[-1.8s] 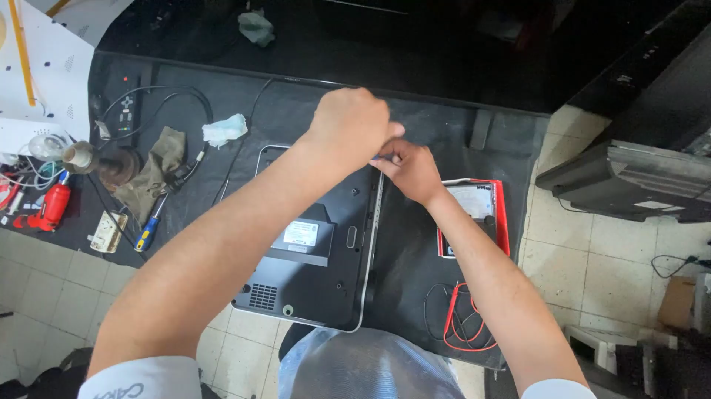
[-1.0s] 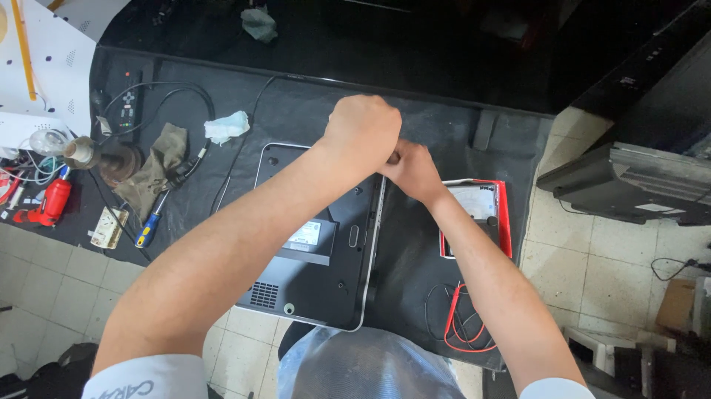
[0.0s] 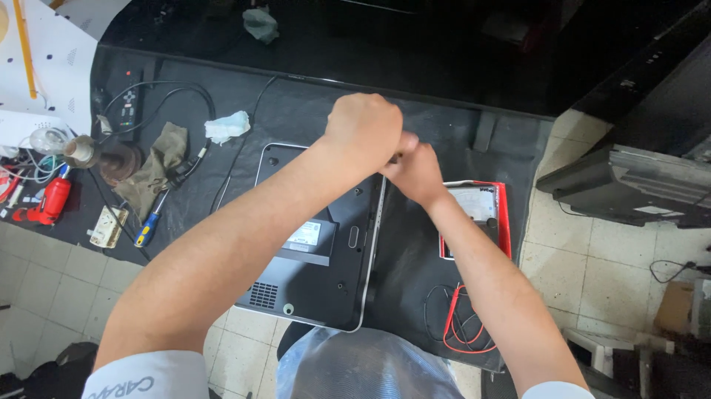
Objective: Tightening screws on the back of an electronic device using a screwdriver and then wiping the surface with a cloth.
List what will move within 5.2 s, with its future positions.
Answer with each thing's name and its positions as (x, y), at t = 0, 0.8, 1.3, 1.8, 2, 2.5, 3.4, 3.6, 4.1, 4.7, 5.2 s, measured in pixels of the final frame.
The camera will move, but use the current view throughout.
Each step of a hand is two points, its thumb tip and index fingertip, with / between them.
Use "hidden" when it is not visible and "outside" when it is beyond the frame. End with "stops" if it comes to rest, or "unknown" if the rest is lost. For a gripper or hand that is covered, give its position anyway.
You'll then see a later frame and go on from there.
large blue and yellow screwdriver: hidden hidden hidden hidden (363, 133) (263, 252) (236, 261) (195, 256) (203, 209) (242, 200) hidden
left hand: (376, 134)/(374, 144) (384, 134)/(376, 144) (401, 148)/(387, 141) (388, 141)/(381, 144) (355, 134)/(364, 117) (228, 244)/(235, 226) (203, 256)/(213, 241) (156, 256)/(166, 237) (219, 206)/(205, 197) (256, 203)/(242, 193) (246, 211)/(234, 209)
right hand: (378, 153)/(402, 166) (380, 158)/(396, 170) (388, 159)/(388, 147) (426, 216)/(421, 203) (422, 229)/(411, 217) (386, 247)/(368, 253) (347, 253)/(334, 269) (355, 237)/(313, 266) (357, 232)/(325, 254) (259, 220)/(264, 213) (255, 217)/(262, 208)

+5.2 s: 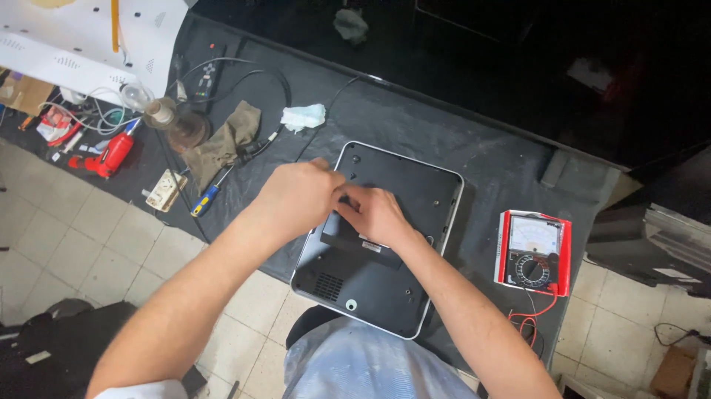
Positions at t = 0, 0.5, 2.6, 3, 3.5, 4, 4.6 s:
left hand: (340, 201)/(327, 196) (336, 195)/(322, 189) (319, 189)/(336, 181) (331, 192)/(336, 168) (317, 183)/(305, 175) (333, 191)/(310, 187) (330, 191)/(305, 189)
right hand: (337, 208)/(343, 200) (336, 206)/(338, 188) (323, 211)/(334, 197) (324, 208)/(337, 196) (326, 209)/(332, 191) (328, 210)/(343, 203) (326, 212)/(338, 205)

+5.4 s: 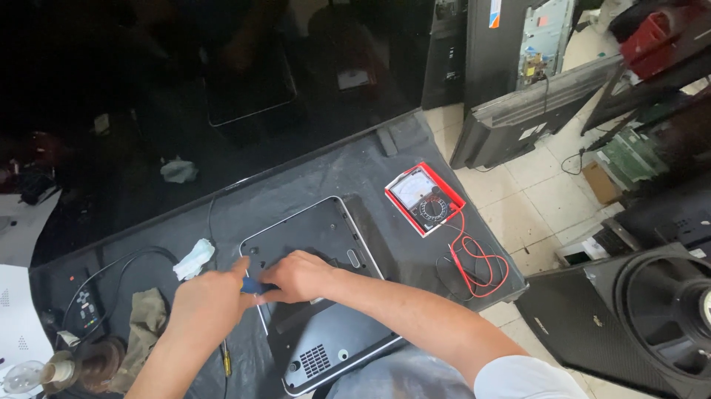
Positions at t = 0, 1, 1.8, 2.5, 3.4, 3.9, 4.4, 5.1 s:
large blue and yellow screwdriver: (254, 286) (261, 288) (221, 338) (250, 339) (348, 318) (346, 296) (357, 266) (356, 277)
left hand: (255, 293)/(243, 272) (235, 301)/(251, 290) (169, 342)/(197, 329) (219, 343)/(226, 322) (342, 317)/(327, 320) (360, 284)/(340, 287) (374, 256)/(354, 250) (370, 269)/(349, 267)
right hand: (258, 301)/(272, 286) (267, 292)/(262, 279) (399, 273)/(385, 273) (370, 312)/(366, 322) (396, 301)/(404, 301) (396, 293)/(383, 261) (397, 266)/(387, 251) (372, 266)/(365, 261)

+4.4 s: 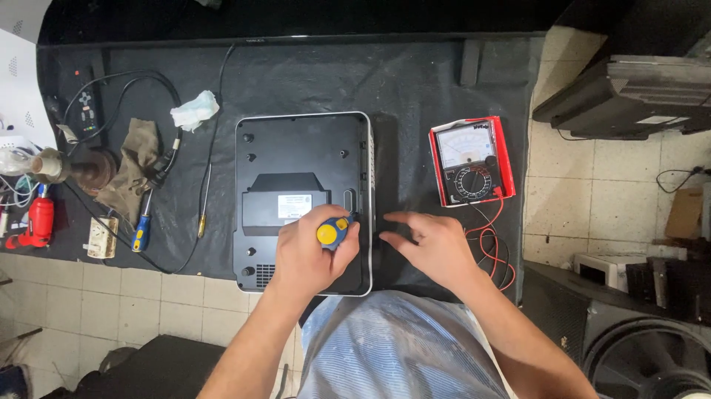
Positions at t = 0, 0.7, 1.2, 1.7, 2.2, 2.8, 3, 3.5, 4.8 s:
large blue and yellow screwdriver: (333, 231) (316, 255) (326, 272) (352, 300) (319, 272) (324, 231) (331, 221) (338, 214) hidden
small black screw: hidden (358, 221) (372, 214) (372, 214) (377, 209) hidden hidden hidden hidden
left hand: (358, 227)/(338, 210) (339, 252)/(314, 239) (342, 280)/(318, 266) (370, 314)/(346, 308) (327, 284)/(308, 276) (351, 224)/(333, 210) (358, 216)/(340, 203) (358, 214)/(342, 201) (335, 230)/(347, 234)
right hand: (387, 235)/(385, 214) (359, 224)/(354, 215) (377, 213)/(363, 212) (378, 214)/(363, 210) (385, 209)/(359, 215) (441, 212)/(419, 223) (430, 210)/(408, 221) (354, 221)/(355, 203) (368, 211)/(382, 216)

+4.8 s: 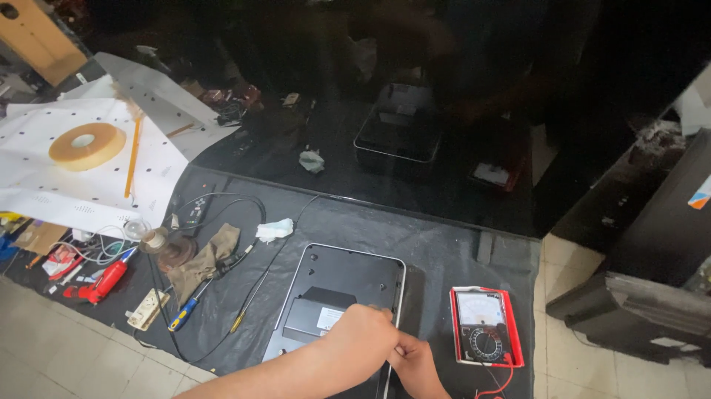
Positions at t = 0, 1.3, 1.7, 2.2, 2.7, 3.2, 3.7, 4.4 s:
left hand: (361, 348)/(370, 355) (368, 347)/(381, 343) (366, 344)/(386, 329) (361, 331)/(373, 339) (357, 334)/(369, 344) (358, 341)/(368, 351) (355, 342)/(365, 354) (354, 340)/(375, 335)
right hand: (386, 346)/(399, 353) (383, 348)/(403, 356) (382, 346)/(405, 357) (380, 343)/(388, 339) (378, 343)/(393, 351) (382, 345)/(402, 357) (381, 343)/(402, 358) (381, 345)/(382, 350)

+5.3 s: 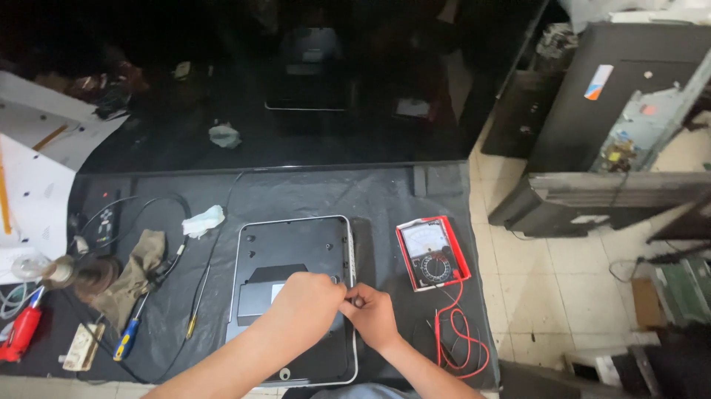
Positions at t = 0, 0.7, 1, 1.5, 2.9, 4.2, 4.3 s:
large blue and yellow screwdriver: hidden hidden hidden hidden outside (319, 388) (319, 391)
left hand: (313, 306)/(323, 311) (347, 285)/(330, 296) (328, 284)/(328, 296) (354, 288)/(330, 288) outside/(217, 392) outside/(326, 378) outside/(319, 385)
right hand: (339, 301)/(348, 307) (380, 378)/(389, 357) outside/(383, 387) (379, 378)/(385, 361) outside (339, 386)/(340, 362) (337, 387)/(339, 364)

